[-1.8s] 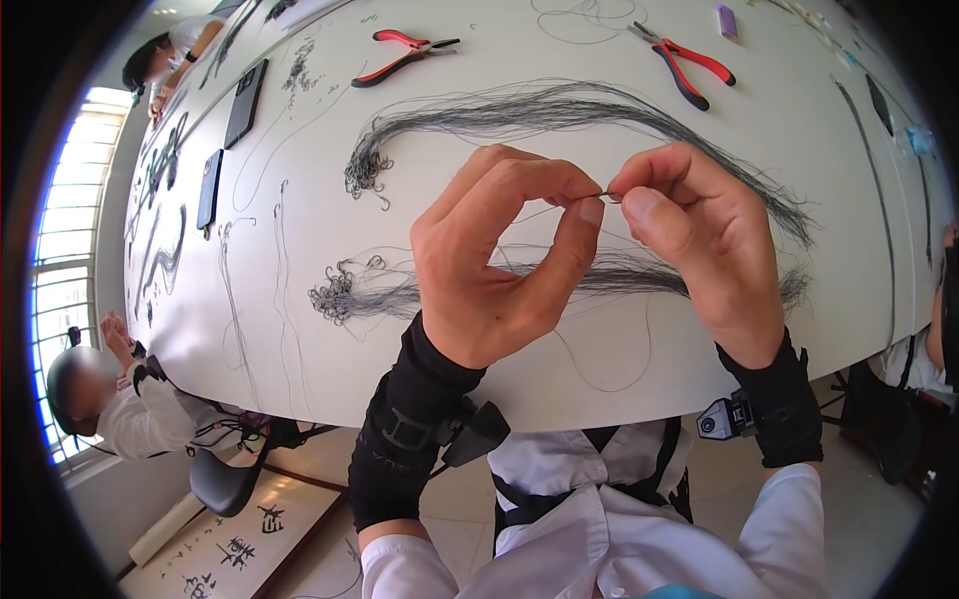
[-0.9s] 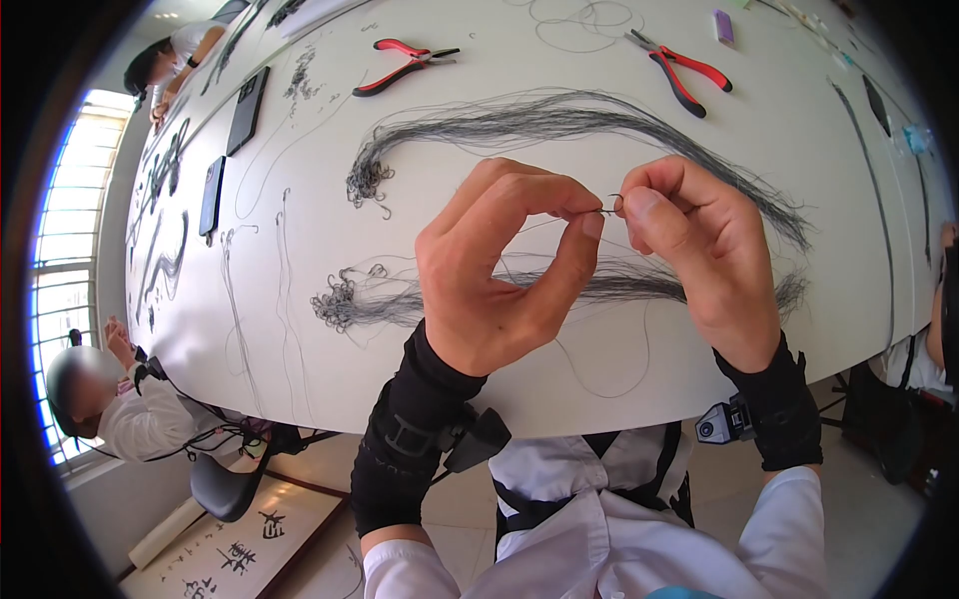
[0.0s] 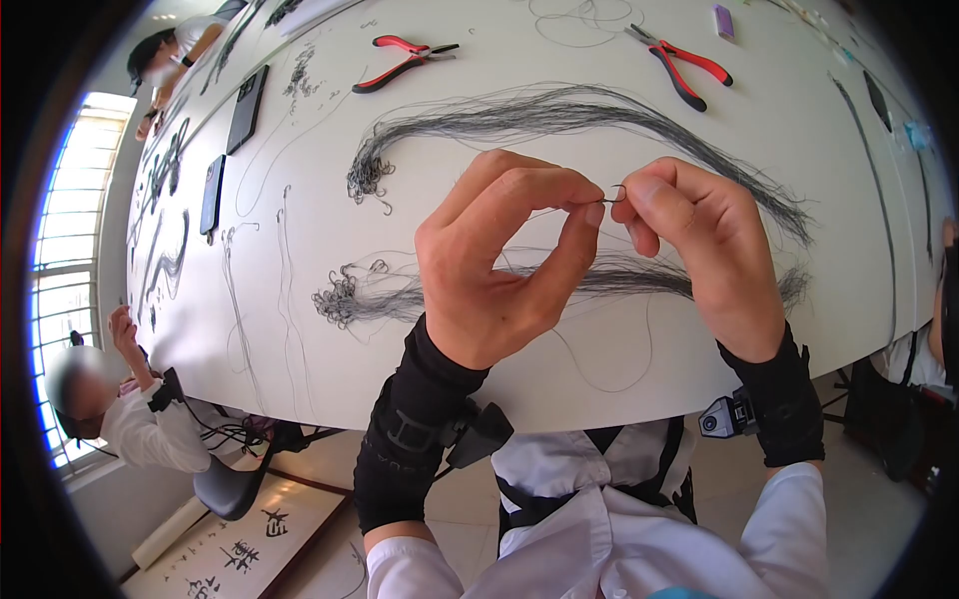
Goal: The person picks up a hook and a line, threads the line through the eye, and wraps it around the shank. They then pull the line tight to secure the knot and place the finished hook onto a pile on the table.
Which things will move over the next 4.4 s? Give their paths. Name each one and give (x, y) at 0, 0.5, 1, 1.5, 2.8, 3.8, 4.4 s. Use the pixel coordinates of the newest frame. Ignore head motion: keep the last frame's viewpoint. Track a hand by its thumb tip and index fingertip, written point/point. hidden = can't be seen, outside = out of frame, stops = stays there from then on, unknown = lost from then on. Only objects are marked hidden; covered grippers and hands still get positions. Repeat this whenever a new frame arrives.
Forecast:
right hand: (638, 178)/(614, 222) (631, 187)/(612, 231) (626, 205)/(605, 218) (624, 200)/(608, 220) (623, 202)/(608, 221) (624, 214)/(624, 207) (630, 226)/(630, 212)

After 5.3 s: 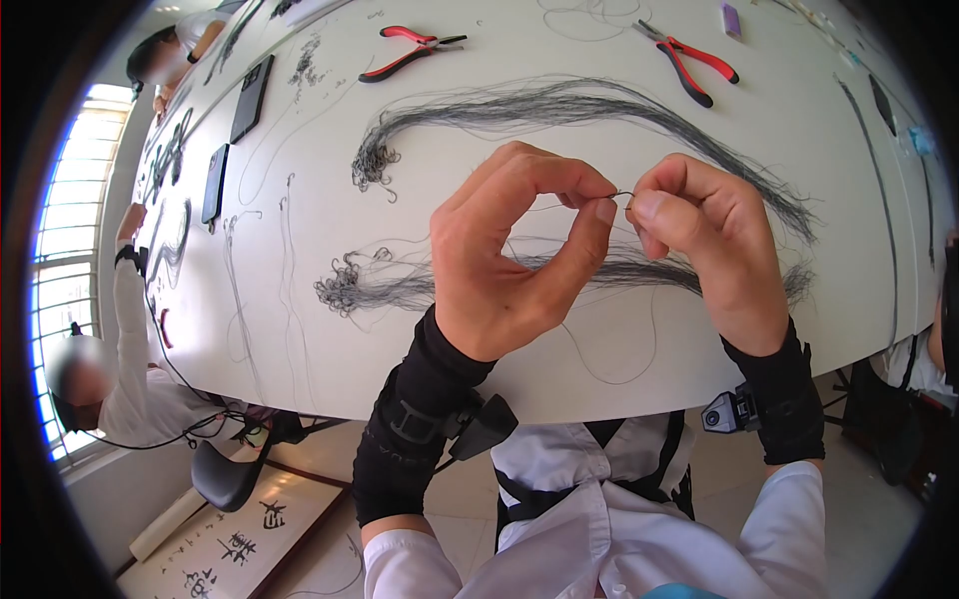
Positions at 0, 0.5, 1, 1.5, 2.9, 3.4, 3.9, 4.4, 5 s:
small metal fishing hook: (626, 195) (653, 170) hidden hidden (672, 243) (673, 252) (673, 259) (677, 257) (674, 269)
single thin dark fishing line: (616, 383) (617, 392) (622, 381) (597, 365) (610, 397) stops
left hand: (594, 209)/(593, 191) (592, 196)/(589, 189) (642, 306)/(660, 307) (655, 334)/(671, 328) (648, 259)/(646, 240) (634, 264)/(642, 241) (628, 272)/(643, 252) (634, 260)/(654, 246) (629, 268)/(650, 255)
right hand: (642, 203)/(627, 216) (671, 176)/(660, 180) unknown

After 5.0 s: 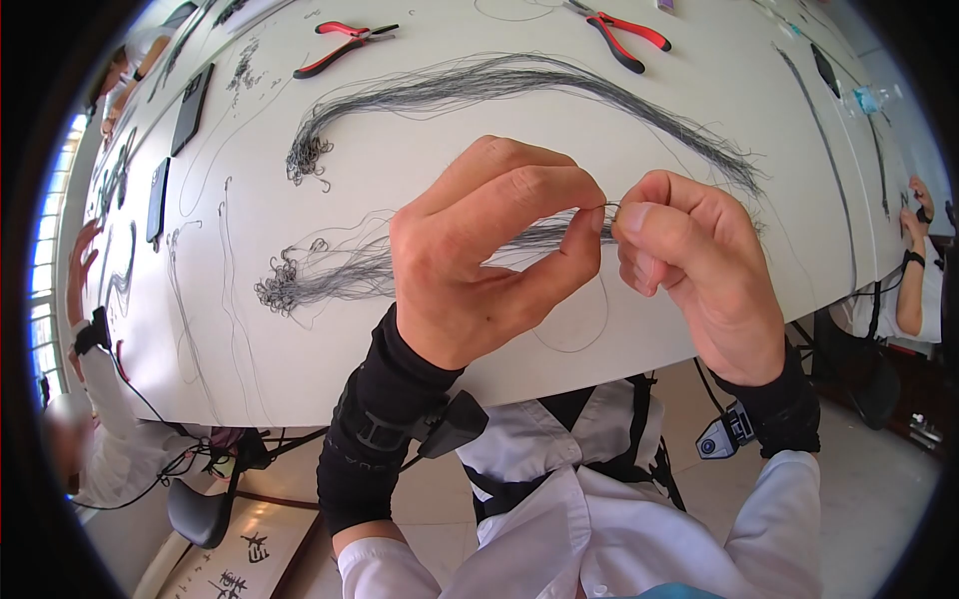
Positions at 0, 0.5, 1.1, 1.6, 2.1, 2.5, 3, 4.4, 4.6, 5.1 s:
left hand: (567, 216)/(586, 193) (573, 220)/(581, 196) (588, 223)/(583, 206) (585, 222)/(584, 202) (584, 222)/(582, 203) (595, 226)/(591, 200) (584, 222)/(583, 208) (582, 218)/(575, 201) (582, 221)/(574, 205) (586, 226)/(579, 205)
right hand: (632, 209)/(626, 235) (633, 209)/(628, 229) (626, 228)/(635, 224) (621, 228)/(631, 224) (622, 224)/(630, 224) (648, 207)/(640, 239) (651, 214)/(632, 262) (626, 215)/(624, 211) (621, 219)/(625, 213) (619, 225)/(630, 215)

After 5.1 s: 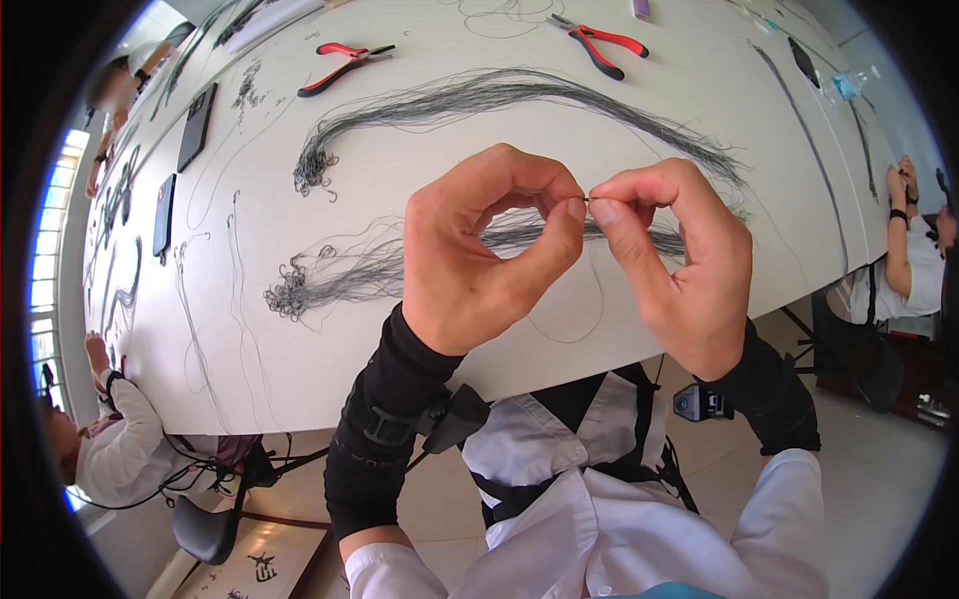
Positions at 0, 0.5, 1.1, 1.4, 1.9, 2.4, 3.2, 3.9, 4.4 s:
left hand: (573, 213)/(564, 195) (568, 205)/(570, 183) (576, 211)/(568, 192) (574, 214)/(572, 196) (571, 219)/(568, 201) (561, 212)/(565, 189) (556, 208)/(566, 185) (594, 280)/(604, 273) (627, 345)/(647, 333)
right hand: (602, 210)/(611, 199) (610, 197)/(598, 216) (610, 211)/(615, 213) (609, 211)/(614, 214) (606, 215)/(613, 217) (621, 199)/(610, 220) (622, 195)/(606, 238) (915, 214)/(903, 212) unknown

